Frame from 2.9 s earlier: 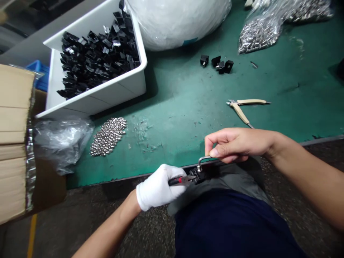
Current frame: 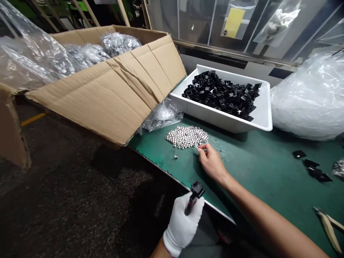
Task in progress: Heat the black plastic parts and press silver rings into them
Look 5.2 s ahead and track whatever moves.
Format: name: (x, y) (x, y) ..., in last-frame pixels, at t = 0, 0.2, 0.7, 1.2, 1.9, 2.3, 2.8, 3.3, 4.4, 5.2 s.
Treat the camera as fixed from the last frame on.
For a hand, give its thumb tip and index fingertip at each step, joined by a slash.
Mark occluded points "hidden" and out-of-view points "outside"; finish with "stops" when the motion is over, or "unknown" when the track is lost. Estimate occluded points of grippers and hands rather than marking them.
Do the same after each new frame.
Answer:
red and black handled pliers: (191, 204) (180, 201) (168, 185) (163, 153) (174, 145) (175, 145) (169, 146) (161, 148) (213, 99) (310, 163)
metal hex key: (197, 148) (186, 156) (187, 156) (186, 156) (189, 153) (188, 151) (183, 151) (183, 153) (266, 182) outside
black plastic part: (197, 190) (183, 185) (172, 169) (167, 140) (179, 134) (180, 133) (173, 135) (163, 137) hidden hidden
left hand: (202, 200)/(199, 212) (190, 195)/(190, 209) (175, 187)/(176, 199) (171, 155)/(172, 162) (181, 150)/(181, 155) (182, 149)/(181, 155) (179, 149)/(178, 155) (170, 150)/(172, 156) (211, 110)/(209, 112) (306, 169)/(294, 159)
right hand: (199, 149)/(199, 151) (191, 159)/(190, 160) (189, 158)/(188, 160) (187, 157)/(187, 159) (189, 155)/(189, 156) (189, 152)/(189, 154) (185, 154)/(183, 154) (185, 155)/(183, 156) (265, 186)/(248, 183) outside

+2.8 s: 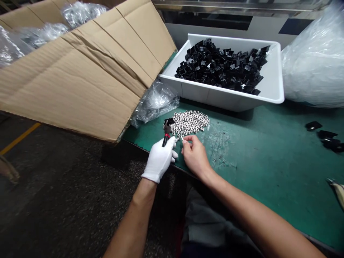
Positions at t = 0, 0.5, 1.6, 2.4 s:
red and black handled pliers: (166, 136) (158, 139) (210, 73) (324, 134)
metal hex key: (182, 139) (182, 141) (275, 161) outside
black plastic part: (169, 123) (158, 126) hidden hidden
left hand: (177, 137)/(177, 144) (168, 140)/(171, 146) (209, 88)/(206, 91) (320, 141)/(306, 131)
right hand: (184, 141)/(183, 142) (184, 143)/(183, 144) (274, 165)/(255, 163) outside

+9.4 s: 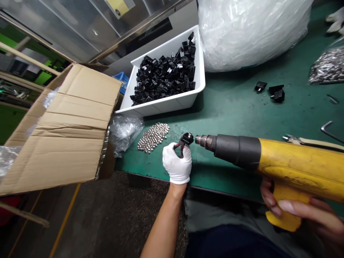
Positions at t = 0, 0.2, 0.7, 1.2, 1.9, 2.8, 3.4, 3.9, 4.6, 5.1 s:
left hand: (186, 146)/(176, 145) (185, 146)/(176, 145) (186, 146)/(177, 145) (186, 146)/(177, 145) (186, 146)/(177, 145) (186, 146)/(177, 144) (185, 146)/(177, 144) (183, 148)/(177, 144) (183, 148)/(178, 144) (187, 150)/(187, 149)
right hand: (284, 199)/(266, 189) (284, 199)/(266, 189) (283, 198)/(267, 188) (282, 199)/(267, 189) (283, 200)/(267, 189) (283, 199)/(268, 188) (283, 199)/(267, 188) (283, 199)/(267, 188) (283, 199)/(268, 188) (294, 199)/(272, 187)

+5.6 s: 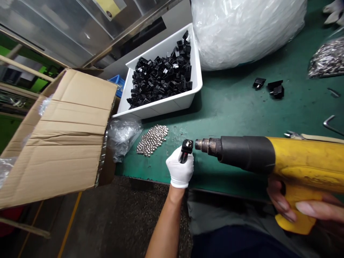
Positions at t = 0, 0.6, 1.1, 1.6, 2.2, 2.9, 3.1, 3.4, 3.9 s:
red and black handled pliers: (184, 157) (183, 157) (186, 158) (187, 158) (188, 158) (188, 157) (188, 158) (187, 157) (190, 144)
black plastic part: (188, 146) (186, 146) (189, 148) (190, 148) (193, 147) (192, 147) (192, 147) (190, 146) (198, 134)
yellow heat gun: (293, 160) (295, 162) (300, 161) (302, 160) (302, 160) (302, 160) (302, 160) (304, 161) (320, 156)
left hand: (188, 152)/(188, 157) (188, 152)/(188, 158) (191, 153)/(191, 160) (190, 155)/(192, 158) (191, 154)/(193, 151) (191, 153)/(193, 151) (191, 153)/(193, 152) (192, 152)/(191, 149) (198, 147)/(187, 147)

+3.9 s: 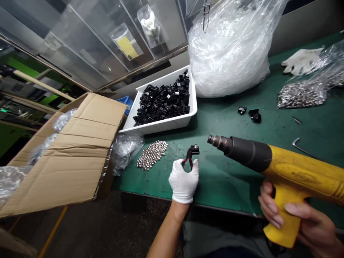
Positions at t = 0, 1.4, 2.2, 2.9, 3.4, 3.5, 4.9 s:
red and black handled pliers: (188, 159) (187, 163) (188, 164) (188, 164) (188, 165) (188, 165) (195, 162)
black plastic part: (194, 150) (191, 152) (192, 152) (192, 152) (192, 152) (192, 152) (201, 150)
yellow heat gun: (288, 171) (274, 176) (274, 173) (274, 173) (274, 173) (274, 173) (297, 180)
left hand: (194, 162)/(184, 161) (191, 160)/(190, 162) (192, 161)/(191, 161) stops
right hand: (290, 206)/(269, 194) (276, 210)/(262, 197) (276, 208)/(262, 196) (276, 208)/(262, 196) (276, 208)/(263, 196) (276, 207)/(263, 196) (295, 217)/(280, 203)

